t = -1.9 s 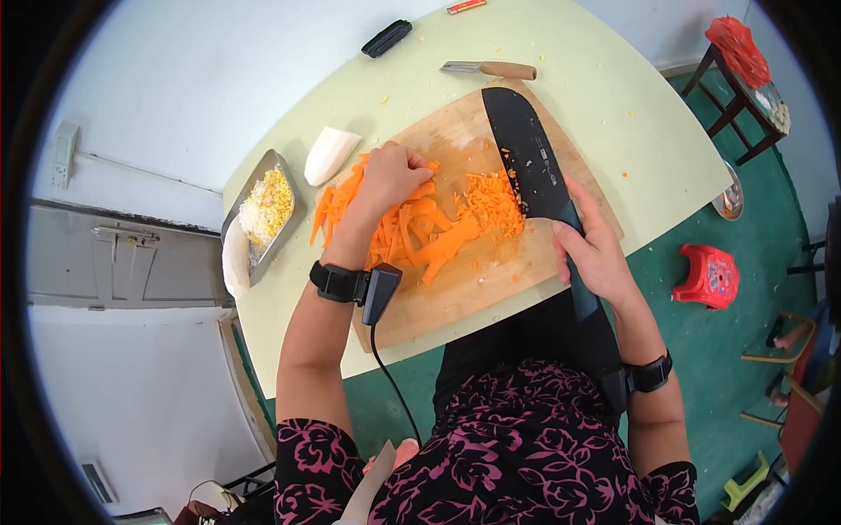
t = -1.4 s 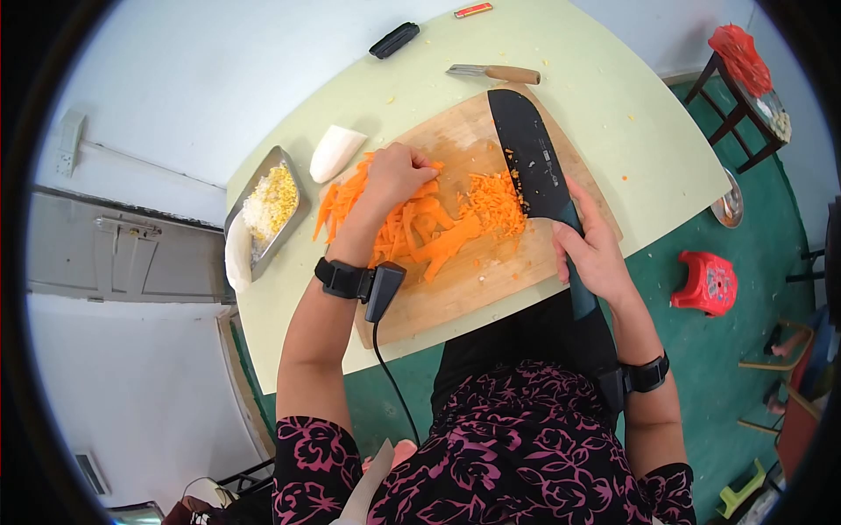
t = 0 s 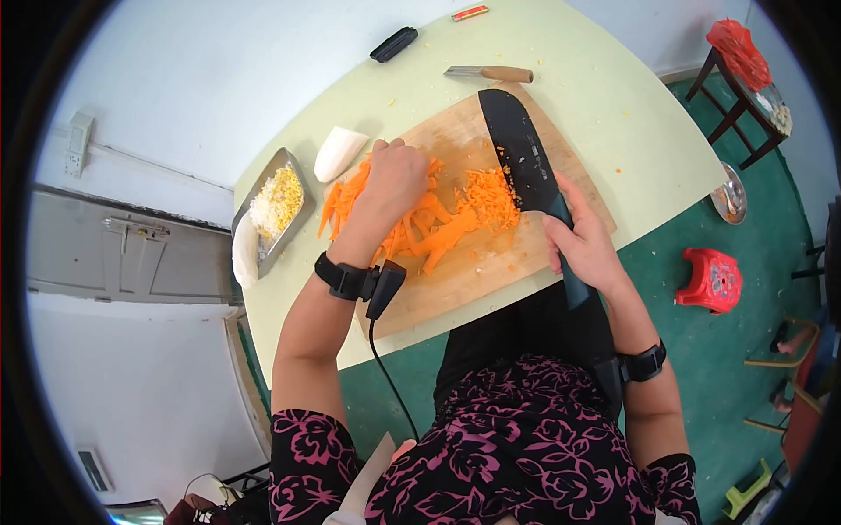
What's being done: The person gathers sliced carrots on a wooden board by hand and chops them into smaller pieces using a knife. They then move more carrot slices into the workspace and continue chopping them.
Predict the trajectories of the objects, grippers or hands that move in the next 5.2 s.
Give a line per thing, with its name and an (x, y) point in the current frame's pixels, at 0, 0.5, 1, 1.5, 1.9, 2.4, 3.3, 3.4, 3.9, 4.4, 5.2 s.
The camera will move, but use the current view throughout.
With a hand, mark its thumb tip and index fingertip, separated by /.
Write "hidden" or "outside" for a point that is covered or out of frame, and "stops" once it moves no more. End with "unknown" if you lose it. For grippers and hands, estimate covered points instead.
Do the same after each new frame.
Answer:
large black kitchen knife: (535, 180) (536, 181) (535, 181) (534, 181) (534, 180) (475, 217) (465, 192) (469, 192) (464, 219) (462, 189) (462, 187)
thin carrot strip: (435, 165) (432, 160) (400, 130) hidden hidden hidden hidden hidden hidden hidden hidden
small stack of carrot slices: (445, 236) (445, 236) (445, 236) (452, 227) (461, 224) (470, 226) (469, 228) (472, 229) hidden hidden hidden
left hand: (415, 174)/(411, 178) (418, 169)/(410, 174) (389, 139)/(390, 135) (436, 235)/(438, 229) (453, 237)/(453, 230) (461, 232)/(463, 221) (457, 238)/(462, 226) stops
right hand: (547, 222)/(547, 175) (547, 222)/(548, 176) (547, 222)/(547, 175) (546, 221)/(547, 175) (546, 222)/(550, 175) (505, 282)/(502, 225) (493, 265)/(485, 198) (494, 263)/(489, 193) (510, 313)/(480, 244) (494, 267)/(479, 200) (496, 262)/(481, 195)

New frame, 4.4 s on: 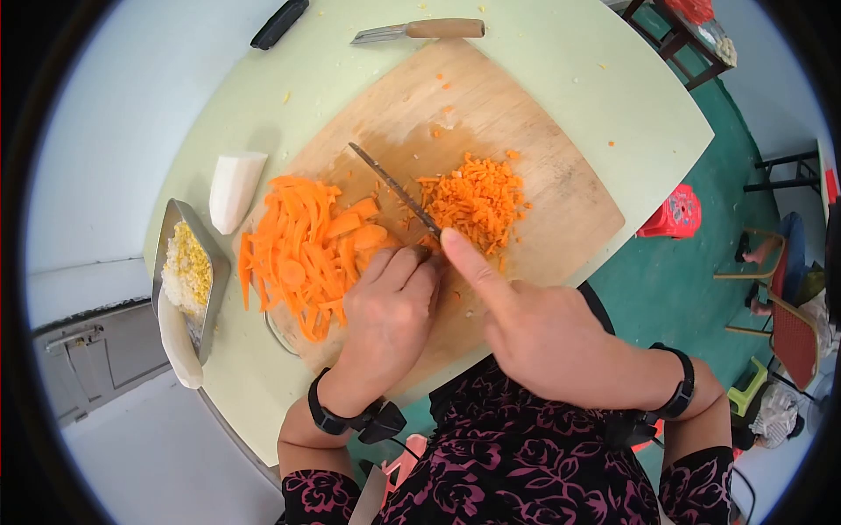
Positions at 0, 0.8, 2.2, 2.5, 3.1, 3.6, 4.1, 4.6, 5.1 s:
large black kitchen knife: (427, 220) (428, 220) (428, 229) (426, 260) (425, 247) (419, 232) (471, 219) (444, 235) (449, 230)
left hand: (428, 283)/(431, 264) (423, 285)/(431, 258) (423, 287)/(429, 267) (415, 292)/(427, 270) (418, 287)/(426, 269) (418, 295)/(425, 278) (428, 296)/(429, 272) (413, 303)/(421, 268) (416, 304)/(421, 271)
right hand: (498, 322)/(459, 235) (503, 320)/(462, 230) (485, 308)/(451, 220) (518, 362)/(471, 286) (509, 344)/(470, 259) (481, 320)/(453, 233) (538, 298)/(517, 208) (510, 322)/(475, 244) (511, 297)/(481, 217)

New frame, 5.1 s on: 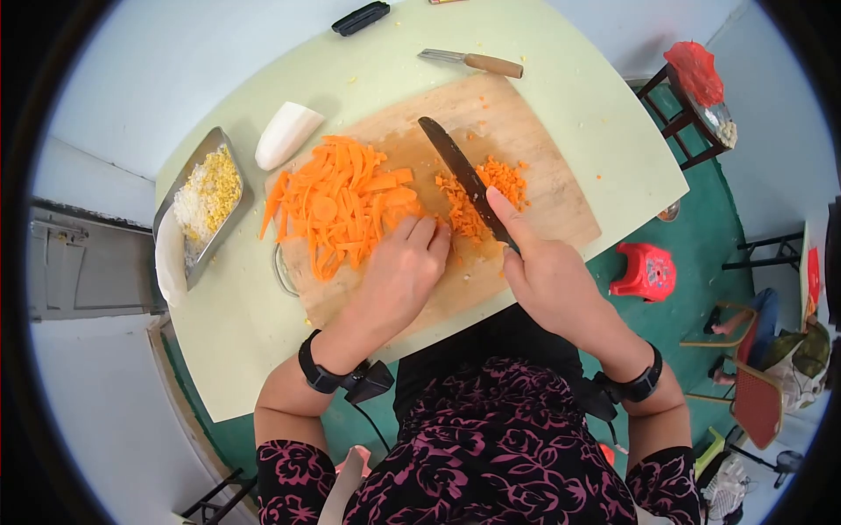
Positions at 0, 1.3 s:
right hand: (510, 254)/(500, 187) (503, 256)/(483, 193)

